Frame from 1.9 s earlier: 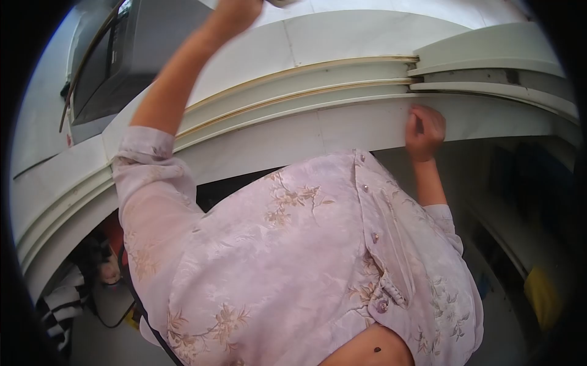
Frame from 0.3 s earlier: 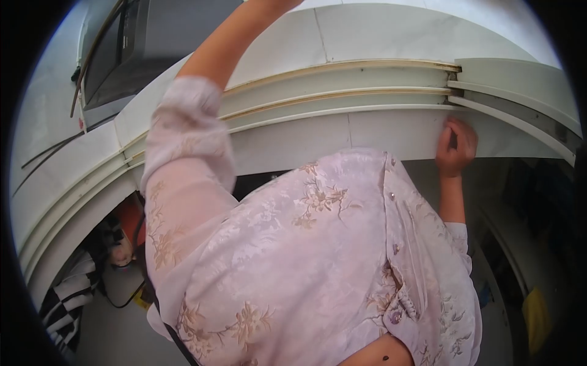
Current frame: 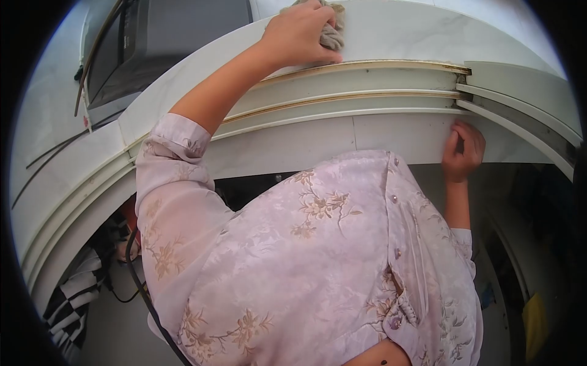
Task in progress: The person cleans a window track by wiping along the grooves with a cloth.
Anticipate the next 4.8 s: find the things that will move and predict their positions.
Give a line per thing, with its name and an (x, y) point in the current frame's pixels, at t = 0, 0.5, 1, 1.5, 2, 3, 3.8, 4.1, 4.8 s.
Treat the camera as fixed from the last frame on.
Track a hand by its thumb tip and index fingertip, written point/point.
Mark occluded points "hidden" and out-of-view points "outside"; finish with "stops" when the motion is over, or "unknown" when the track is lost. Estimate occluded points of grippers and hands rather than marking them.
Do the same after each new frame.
beige cleaning cloth: (330, 27) (331, 28) (332, 28) (333, 28) (334, 29) outside (136, 54) (187, 85) (161, 84)
left hand: (334, 51)/(327, 27) (331, 51)/(328, 27) (331, 49)/(328, 26) (330, 51)/(329, 27) (330, 49)/(330, 26) outside (159, 53)/(165, 47) (202, 80)/(203, 78) (177, 74)/(177, 63)

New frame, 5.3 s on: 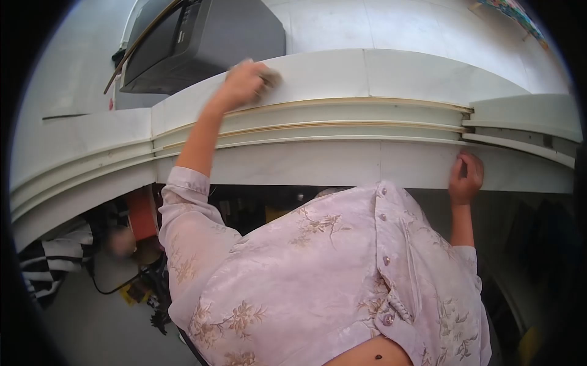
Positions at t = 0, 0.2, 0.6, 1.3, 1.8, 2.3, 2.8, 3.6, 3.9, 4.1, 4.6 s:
beige cleaning cloth: (262, 79) (330, 38) (364, 67) (453, 112) (231, 113) (172, 131) (370, 95) (231, 99) (181, 114) (221, 105) (202, 107)
left hand: (261, 74)/(275, 67) (316, 40)/(329, 31) (316, 55)/(338, 55) (441, 129)/(451, 123) (225, 127)/(229, 117) (168, 139)/(168, 136) (362, 98)/(360, 95) (231, 101)/(224, 99) (187, 113)/(182, 115) (217, 111)/(207, 110) (198, 115)/(189, 118)

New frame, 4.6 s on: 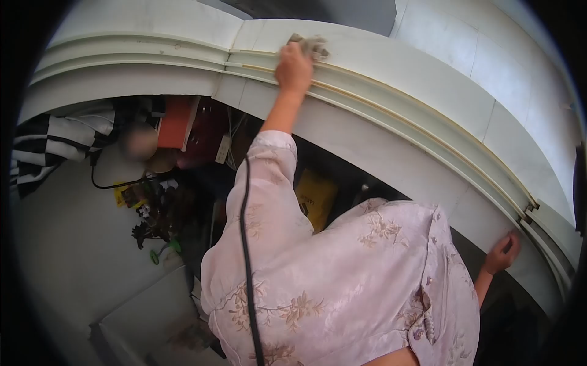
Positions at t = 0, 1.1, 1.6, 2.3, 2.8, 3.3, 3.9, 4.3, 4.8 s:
beige cleaning cloth: (310, 48) (367, 67) (371, 48) (393, 89) (452, 122) (487, 146) (499, 158) (513, 167) (516, 183)
left hand: (302, 53)/(290, 50) (374, 75)/(365, 66) (346, 34)/(357, 23) (389, 78)/(384, 68) (464, 118)/(457, 113) (503, 157)/(498, 150) (513, 170)/(509, 161) (527, 188)/(523, 180) (527, 195)/(527, 186)

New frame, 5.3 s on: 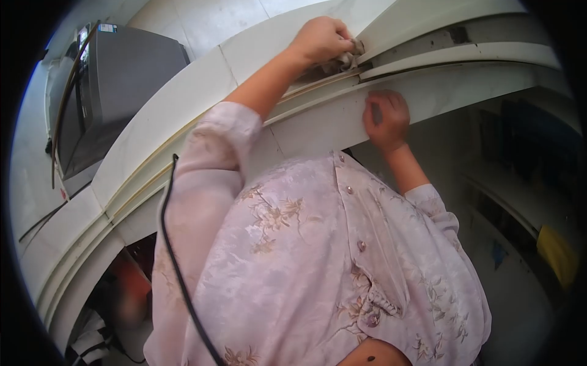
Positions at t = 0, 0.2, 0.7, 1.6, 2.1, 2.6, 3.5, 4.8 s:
beige cleaning cloth: (338, 59) (316, 65) (334, 60) (304, 75) (314, 69) (287, 48) (173, 65) (184, 145)
left hand: (344, 47)/(337, 44) (335, 49)/(329, 48) (343, 46)/(334, 43) (312, 58)/(308, 55) (322, 54)/(315, 52) (295, 13)/(294, 14) (165, 55)/(165, 50) (187, 149)/(185, 143)
right hand: (370, 106)/(371, 103) (368, 104)/(369, 101) (368, 105)/(369, 102) (366, 108)/(367, 104) (368, 106)/(370, 103) (369, 105)/(370, 102) (372, 104)/(374, 101) (385, 95)/(384, 91)

